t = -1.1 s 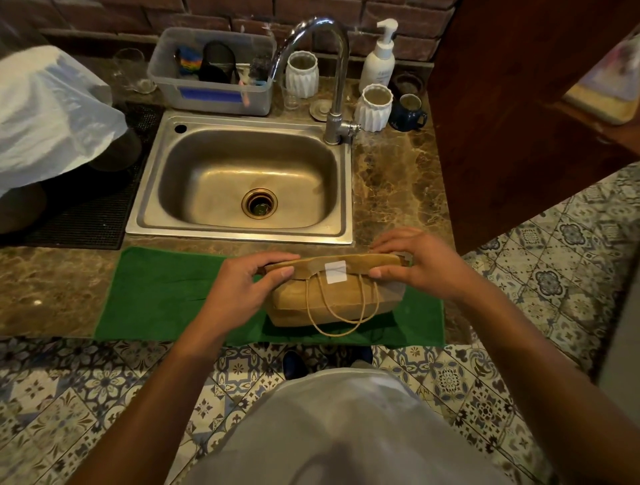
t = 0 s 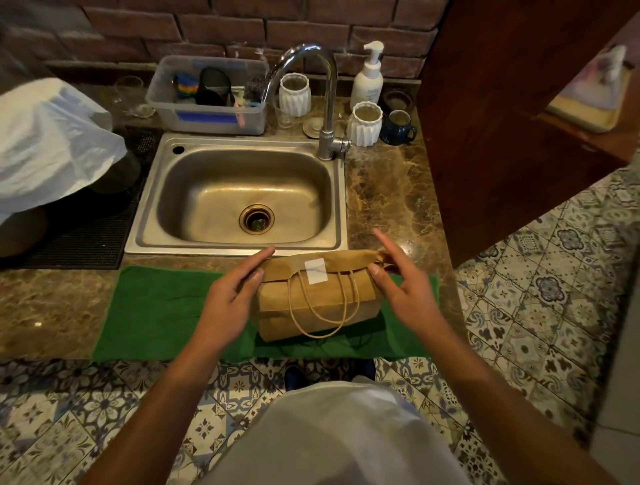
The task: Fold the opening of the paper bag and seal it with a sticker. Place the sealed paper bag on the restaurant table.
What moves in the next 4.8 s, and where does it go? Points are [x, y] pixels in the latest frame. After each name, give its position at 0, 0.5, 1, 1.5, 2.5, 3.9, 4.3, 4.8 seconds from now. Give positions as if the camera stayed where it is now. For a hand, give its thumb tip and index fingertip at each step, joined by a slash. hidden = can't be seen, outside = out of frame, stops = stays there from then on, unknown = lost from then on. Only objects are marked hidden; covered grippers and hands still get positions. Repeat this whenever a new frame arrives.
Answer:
brown paper bag with white sticker: [320, 294] [336, 304] [425, 352] [496, 454] outside hidden hidden hidden
left hand: [261, 272]/[273, 246] [276, 259]/[287, 232] [364, 295]/[385, 270] [472, 362]/[508, 358] outside unknown
right hand: [372, 267]/[376, 231] [403, 268]/[405, 239] [495, 325]/[504, 292] outside/[612, 469] outside unknown

